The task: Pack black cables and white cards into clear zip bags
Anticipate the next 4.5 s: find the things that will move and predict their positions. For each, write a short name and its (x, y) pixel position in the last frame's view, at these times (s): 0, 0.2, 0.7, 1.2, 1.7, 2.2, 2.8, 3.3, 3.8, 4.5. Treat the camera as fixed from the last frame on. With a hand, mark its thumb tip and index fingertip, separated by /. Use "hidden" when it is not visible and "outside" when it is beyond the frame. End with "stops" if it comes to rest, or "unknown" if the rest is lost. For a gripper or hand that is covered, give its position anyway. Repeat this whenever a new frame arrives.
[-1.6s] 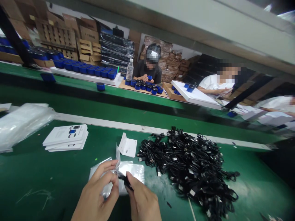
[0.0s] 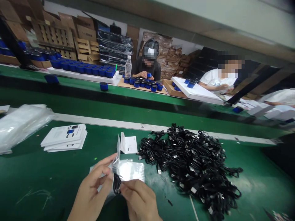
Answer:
clear zip bag with white card: (116, 163) (118, 162) (120, 162) (121, 177) (115, 181) (115, 179) (117, 181) (116, 179) (115, 185) (119, 189)
coiled black cable: (117, 183) (117, 183) (122, 170) (122, 178) (117, 182) (116, 178) (115, 185) (111, 180) (115, 188) (118, 194)
left hand: (114, 170)/(115, 180) (115, 171)/(113, 181) (118, 177)/(118, 188) (111, 167)/(109, 156) (106, 165)/(110, 165) (105, 166)/(110, 165) (105, 163)/(113, 167) (117, 170)/(113, 168) (111, 176)/(113, 174) (114, 175)/(112, 184)
right hand: (127, 191)/(118, 188) (125, 192)/(118, 185) (126, 173)/(128, 173) (131, 176)/(137, 183) (131, 183)/(136, 193) (129, 181)/(129, 192) (134, 182)/(127, 184) (134, 172)/(129, 171) (125, 185)/(128, 191) (134, 175)/(134, 185)

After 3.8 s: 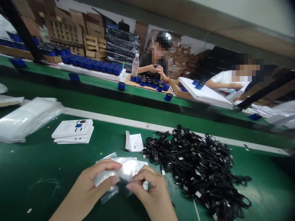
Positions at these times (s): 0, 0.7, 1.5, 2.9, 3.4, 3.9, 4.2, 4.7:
clear zip bag with white card: (121, 181) (124, 185) (123, 192) (104, 202) hidden hidden hidden hidden
coiled black cable: (121, 184) (123, 190) (122, 200) (101, 209) hidden hidden hidden hidden
clear zip bag: hidden hidden hidden hidden (120, 175) (109, 193) (109, 194) (115, 179)
left hand: (117, 172)/(119, 170) (120, 171)/(117, 180) (120, 175)/(121, 189) (109, 190)/(106, 197) unknown
right hand: (130, 182)/(133, 188) (140, 173)/(140, 183) (127, 178)/(121, 187) (119, 191)/(119, 185) (128, 181)/(121, 182) (118, 207)/(122, 181) (129, 185)/(127, 191) (116, 191)/(119, 197)

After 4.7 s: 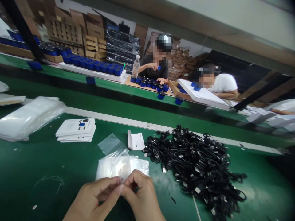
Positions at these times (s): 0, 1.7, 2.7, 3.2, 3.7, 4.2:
clear zip bag: (119, 175) (118, 169) (110, 170) (105, 150) (106, 145) (113, 146)
white printed card: hidden (138, 141) (135, 142) (127, 169) (108, 186) (121, 169)
right hand: (120, 186)/(124, 192) (127, 183)/(123, 193) (129, 134)/(130, 137) (133, 163)/(134, 173) (111, 191)/(121, 169) (128, 181)/(122, 180)

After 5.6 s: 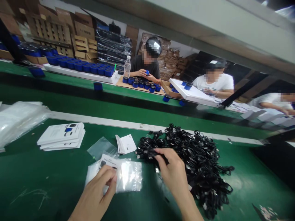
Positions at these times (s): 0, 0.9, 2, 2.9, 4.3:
clear zip bag: (106, 171) (103, 172) (105, 174) (114, 172) (115, 197)
white printed card: (107, 167) (104, 169) (104, 171) (113, 172) (115, 200)
coiled black cable: (157, 155) (139, 177) (123, 185) (120, 181) (114, 201)
left hand: (117, 176)/(115, 187) (113, 178)/(111, 189) (114, 182)/(116, 185) (113, 189)/(117, 192) (119, 179)/(118, 182)
right hand: (157, 155)/(153, 152) (139, 180)/(137, 177) (129, 192)/(125, 192) (120, 187)/(118, 203) (127, 179)/(131, 187)

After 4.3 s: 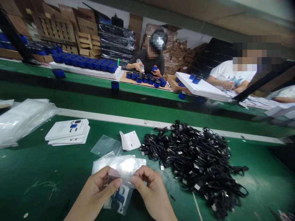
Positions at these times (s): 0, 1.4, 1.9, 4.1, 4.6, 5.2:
clear zip bag: (119, 193) (123, 196) (125, 200) hidden hidden hidden
white printed card: (118, 198) (123, 199) (125, 203) hidden hidden hidden
coiled black cable: (118, 198) (122, 200) (125, 204) hidden hidden hidden
clear zip bag: (106, 147) (106, 147) (106, 147) (85, 187) (104, 169) (113, 163)
left hand: (123, 176)/(121, 179) (119, 177)/(119, 184) (124, 183)/(122, 195) (109, 174)/(114, 171) unknown
right hand: (131, 177)/(135, 185) (132, 178)/(129, 188) (130, 183)/(128, 196) (116, 176)/(113, 188) (120, 178)/(124, 187) (118, 183)/(119, 190)

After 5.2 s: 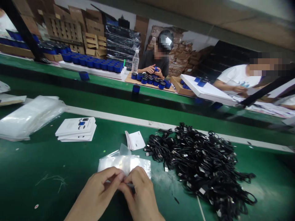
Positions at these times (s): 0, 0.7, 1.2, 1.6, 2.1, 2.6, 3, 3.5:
clear zip bag: (122, 161) (118, 162) (106, 163) (105, 156) (106, 140) (103, 140) (113, 148) (114, 166)
white printed card: hidden (135, 140) (132, 141) (133, 141) (109, 187) (120, 179) (122, 171) (113, 166)
left hand: (124, 173)/(122, 185) (113, 177)/(112, 188) (102, 170)/(90, 186) (99, 165)/(95, 181) (102, 152)/(102, 159) (101, 153)/(97, 163) (113, 169)/(112, 178) (122, 185)/(125, 187)
right hand: (124, 181)/(125, 188) (126, 178)/(122, 189) (127, 138)/(134, 136) (131, 136)/(132, 142) (117, 181)/(115, 191) (118, 185)/(116, 189) (128, 178)/(123, 186) (127, 176)/(126, 168)

